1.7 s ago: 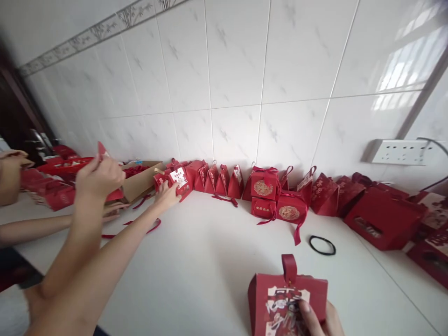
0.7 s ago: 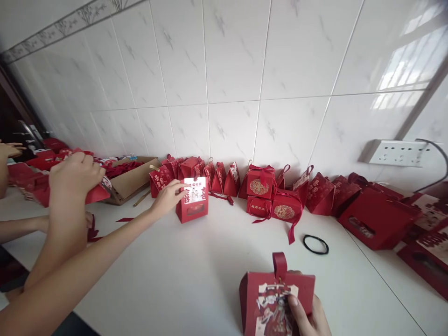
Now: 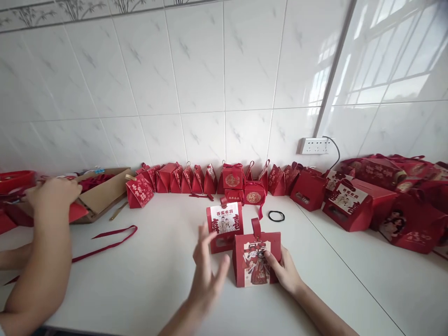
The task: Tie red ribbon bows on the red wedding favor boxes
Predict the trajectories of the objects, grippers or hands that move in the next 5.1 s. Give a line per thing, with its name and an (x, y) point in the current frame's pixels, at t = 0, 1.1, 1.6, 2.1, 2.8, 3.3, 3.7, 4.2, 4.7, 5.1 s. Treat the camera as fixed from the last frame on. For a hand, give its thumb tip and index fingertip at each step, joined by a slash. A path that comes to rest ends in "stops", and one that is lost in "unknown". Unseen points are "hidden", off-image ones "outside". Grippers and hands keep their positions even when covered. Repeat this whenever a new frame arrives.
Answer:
small red favor box with illustrated front and loop handle: (257, 259) (177, 210) (181, 194) (184, 191) stops
red favor box with clear window and white wedding card: (225, 227) (225, 227) (225, 227) (225, 227) (254, 240) stops
left hand: (223, 251)/(217, 231) (176, 221)/(168, 215) (183, 200)/(176, 196) unknown
right hand: (264, 247)/(257, 243) (253, 268)/(251, 278) unknown

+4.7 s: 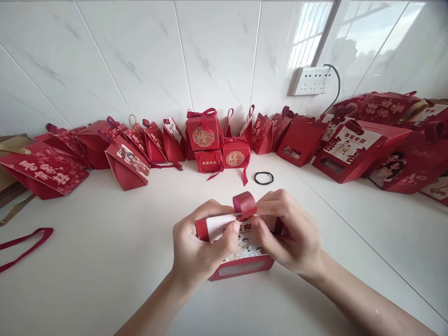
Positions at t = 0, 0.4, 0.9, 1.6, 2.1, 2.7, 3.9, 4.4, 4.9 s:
red favor box with clear window and white wedding card: (239, 246) (239, 245) (239, 245) (236, 220) (235, 202) (243, 191) (254, 196) (306, 223) (250, 204)
left hand: (236, 219)/(238, 216) (233, 216)/(237, 220) (232, 216)/(236, 225) (200, 195)/(205, 183) (230, 217)/(196, 174) (209, 223)/(200, 180) (252, 248)/(229, 192) (246, 247)/(259, 232) (239, 243)/(233, 212)
right hand: (256, 218)/(248, 218) (254, 215)/(248, 216) (254, 213)/(249, 217) (253, 194)/(245, 197) (248, 187)/(231, 188) (282, 177)/(259, 176) (257, 185)/(250, 199) (299, 185)/(266, 182) (282, 177)/(256, 182)

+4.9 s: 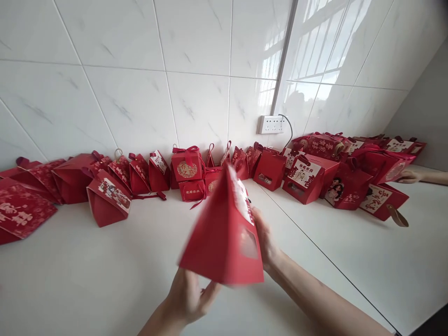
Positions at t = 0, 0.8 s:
red favor box with clear window and white wedding card: (227, 231) (219, 221)
left hand: (220, 271)/(213, 241) (207, 265)/(205, 226)

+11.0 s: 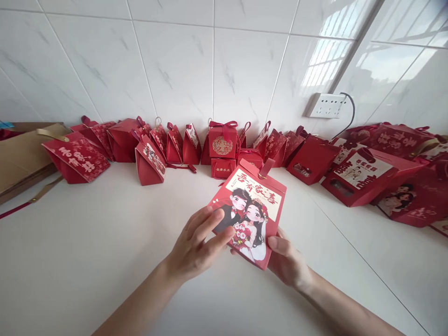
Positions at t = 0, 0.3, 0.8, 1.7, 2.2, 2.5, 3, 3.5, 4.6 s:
red favor box with cartoon bride and groom: (246, 214) (254, 211) (257, 213) (244, 205) (245, 201) (242, 199) (236, 199) (249, 195) (244, 202)
left hand: (225, 232)/(241, 233) (238, 257)/(210, 203) (226, 229)/(227, 209) (228, 233)/(234, 210) (233, 239)/(231, 211) (225, 233)/(228, 207) (206, 201)/(229, 223) (226, 234)/(229, 198) (234, 233)/(228, 205)
right hand: (266, 239)/(242, 213) (266, 251)/(245, 213) (274, 251)/(250, 211) (272, 218)/(254, 201) (265, 222)/(253, 205) (266, 224)/(254, 202) (267, 278)/(263, 200) (265, 213)/(256, 199) (254, 228)/(249, 205)

